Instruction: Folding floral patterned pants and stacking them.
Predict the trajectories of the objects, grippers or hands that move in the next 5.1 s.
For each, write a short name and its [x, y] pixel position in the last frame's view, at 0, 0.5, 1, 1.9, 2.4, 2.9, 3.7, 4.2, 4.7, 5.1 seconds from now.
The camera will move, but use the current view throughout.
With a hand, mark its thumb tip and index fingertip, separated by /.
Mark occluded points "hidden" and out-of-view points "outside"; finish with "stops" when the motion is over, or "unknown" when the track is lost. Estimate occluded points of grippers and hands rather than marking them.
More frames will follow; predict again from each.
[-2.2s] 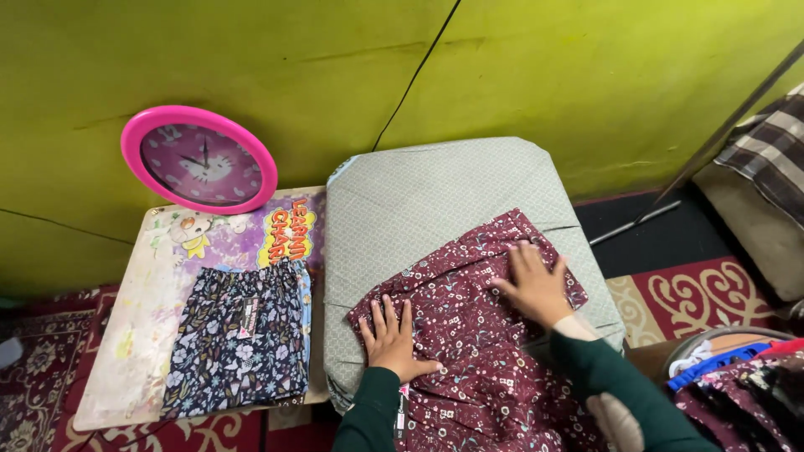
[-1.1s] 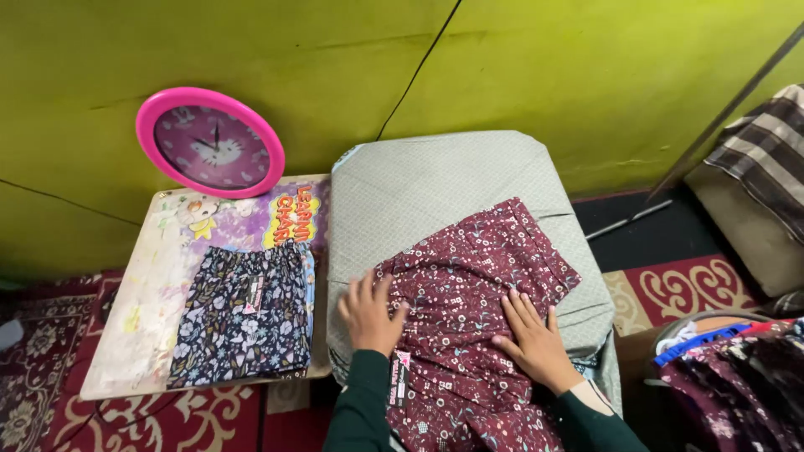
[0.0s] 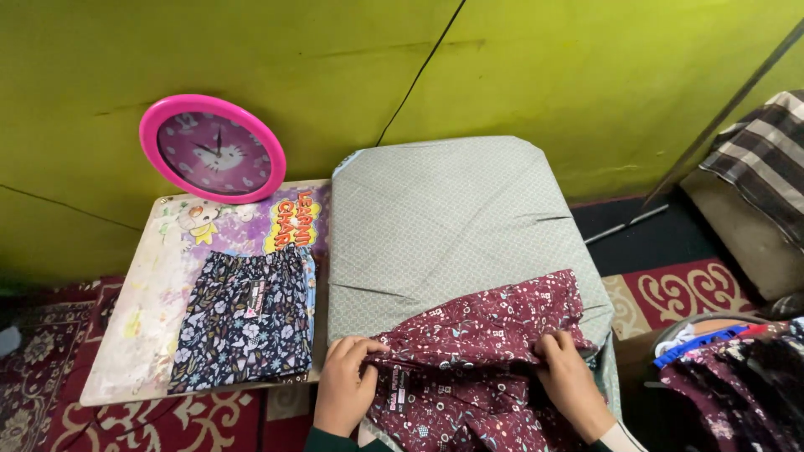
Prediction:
maroon floral shorts: [477, 370] [478, 370] [493, 244] [466, 268] [467, 268] [467, 268] [467, 268] [449, 309] [463, 346] [465, 348]
left hand: [366, 365]/[385, 353] [360, 369]/[382, 351] [330, 240]/[344, 217] [396, 358]/[390, 355] [446, 327]/[421, 290] [447, 328]/[423, 290] [466, 372]/[476, 357] [437, 417]/[438, 409] [411, 446]/[434, 419] [445, 340]/[412, 296]
right hand: [545, 374]/[540, 354] [551, 369]/[557, 364] [608, 231]/[618, 221] [589, 354]/[592, 355] [446, 337]/[448, 298] [462, 316]/[479, 279] [509, 281]/[529, 251] [504, 271]/[484, 254] [561, 357]/[555, 335] [444, 337]/[450, 295]

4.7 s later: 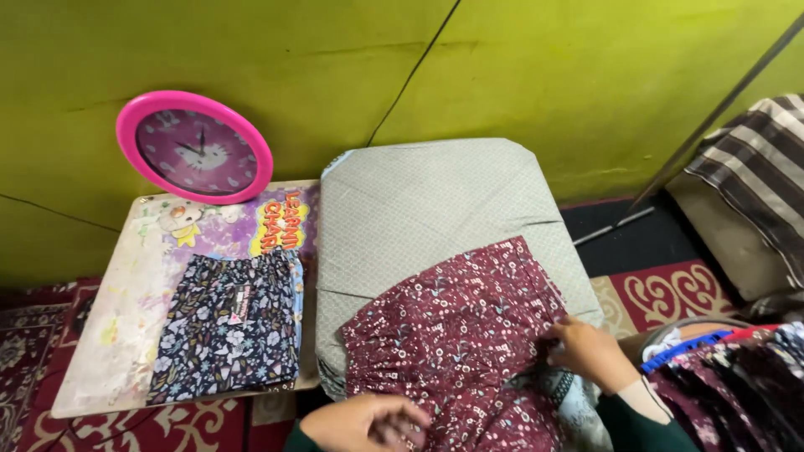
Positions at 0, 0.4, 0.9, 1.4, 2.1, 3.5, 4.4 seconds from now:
maroon floral shorts: [455, 352] [457, 353] [457, 353] [445, 366] [450, 401] [482, 242] [468, 300]
left hand: outside/[427, 427] [437, 345]/[404, 301] [434, 349]/[399, 304] [425, 341]/[396, 306] [357, 367]/[356, 365] [340, 303]/[351, 287] [439, 339]/[419, 303]
right hand: [551, 361]/[546, 339] [436, 342]/[442, 300] [434, 331]/[446, 282] [492, 261]/[488, 243] [491, 441]/[510, 378] [593, 261]/[578, 227] [432, 367]/[436, 317]

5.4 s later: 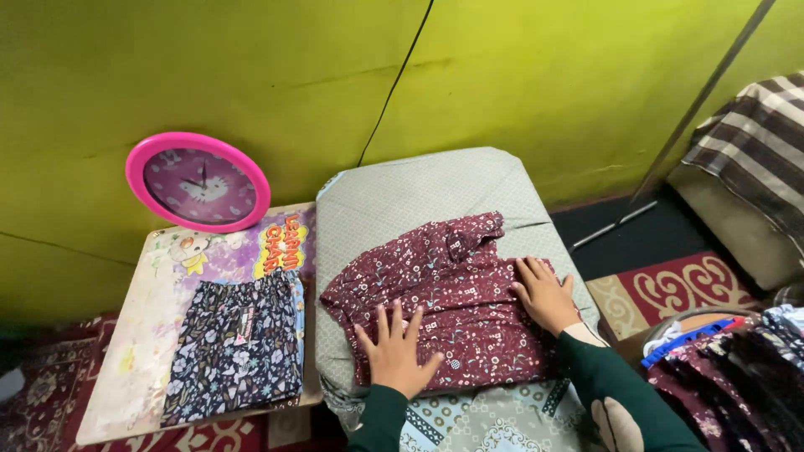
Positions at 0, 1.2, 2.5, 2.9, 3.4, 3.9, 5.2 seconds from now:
maroon floral shorts: [446, 304] [433, 347] [453, 388] [459, 349] [462, 351] [462, 351] [460, 363]
left hand: [443, 352]/[420, 306] [428, 440]/[439, 445] [358, 372]/[380, 348] [376, 323]/[366, 300] [418, 345]/[392, 309] [417, 346]/[391, 309] [359, 376]/[346, 390]
right hand: [513, 284]/[517, 261] [496, 267]/[515, 256] [551, 326]/[534, 315] [518, 272]/[533, 241] [481, 327]/[488, 280] [440, 334]/[433, 282] [563, 403]/[570, 395]

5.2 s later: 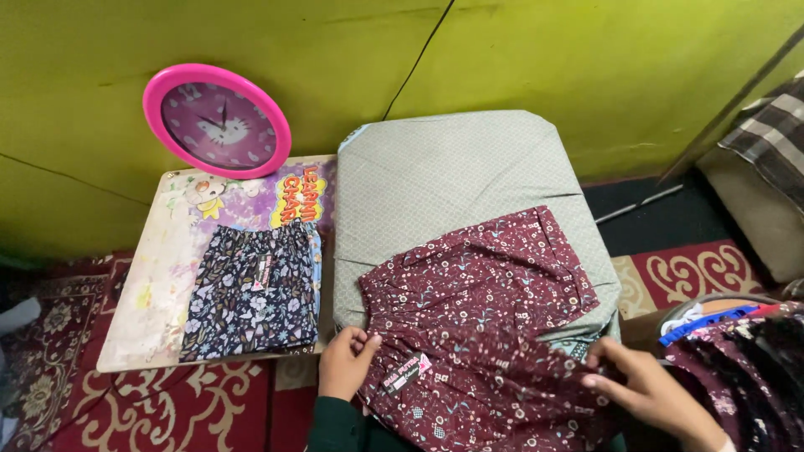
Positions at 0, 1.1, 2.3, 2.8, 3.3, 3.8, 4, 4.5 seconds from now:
maroon floral shorts: [480, 333] [482, 321] [450, 311] [488, 206] [475, 292] stops
left hand: [377, 338]/[364, 350] [370, 324]/[366, 309] [286, 338]/[273, 308] [329, 261]/[332, 250] [363, 363]/[366, 358] [446, 301]/[422, 265] stops
right hand: [584, 379]/[590, 372] [586, 359]/[590, 358] [622, 291]/[610, 282] [655, 210]/[637, 201] [593, 328]/[595, 321] [456, 298]/[465, 263] [498, 282]/[516, 247] [450, 282]/[464, 240]

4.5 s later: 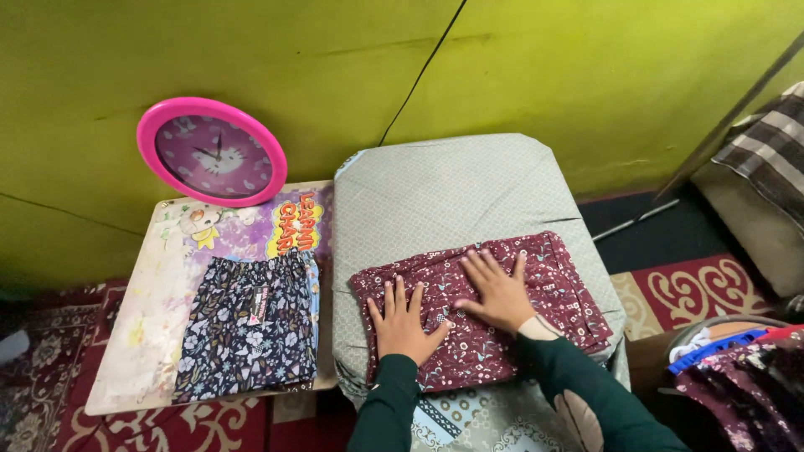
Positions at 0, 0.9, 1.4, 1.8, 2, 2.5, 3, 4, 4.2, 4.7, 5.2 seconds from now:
left hand: [447, 326]/[420, 283] [404, 306]/[391, 279] [393, 316]/[366, 278] [418, 305]/[375, 275] [428, 314]/[396, 276] [426, 315]/[397, 277] [423, 308]/[399, 277] [433, 310]/[396, 273] [453, 319]/[413, 274] [456, 326]/[416, 277] [457, 333]/[419, 280]
right hand: [447, 303]/[461, 259] [569, 354]/[558, 338] [488, 312]/[482, 312] [465, 323]/[458, 306] [493, 315]/[506, 275] [475, 288]/[486, 252] [495, 329]/[508, 285] [658, 320]/[643, 296] [624, 296]/[627, 274] [477, 323]/[493, 274] [460, 299]/[475, 260]

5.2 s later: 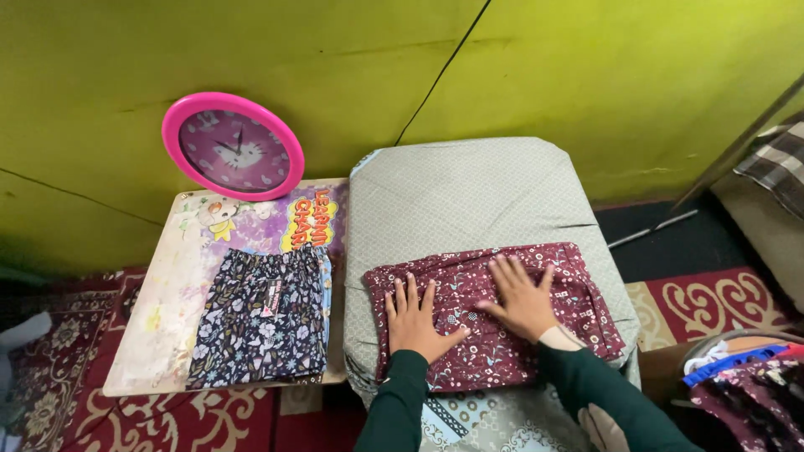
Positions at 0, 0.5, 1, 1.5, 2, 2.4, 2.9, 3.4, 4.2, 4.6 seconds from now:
maroon floral shorts: [490, 316] [490, 316] [482, 321] [499, 256] [481, 317] [493, 312] stops
left hand: [467, 336]/[431, 281] [424, 292]/[412, 264] [408, 290]/[404, 268] [385, 307]/[405, 296] [407, 339]/[411, 329] [464, 339]/[435, 296] stops
right hand: [472, 301]/[488, 262] [527, 277]/[544, 248] [557, 248]/[545, 241] [635, 284]/[624, 265] [565, 305]/[568, 297] [476, 326]/[497, 286] [498, 299]/[518, 270] [482, 302]/[483, 294] [481, 306]/[484, 309] [483, 303]/[484, 302]

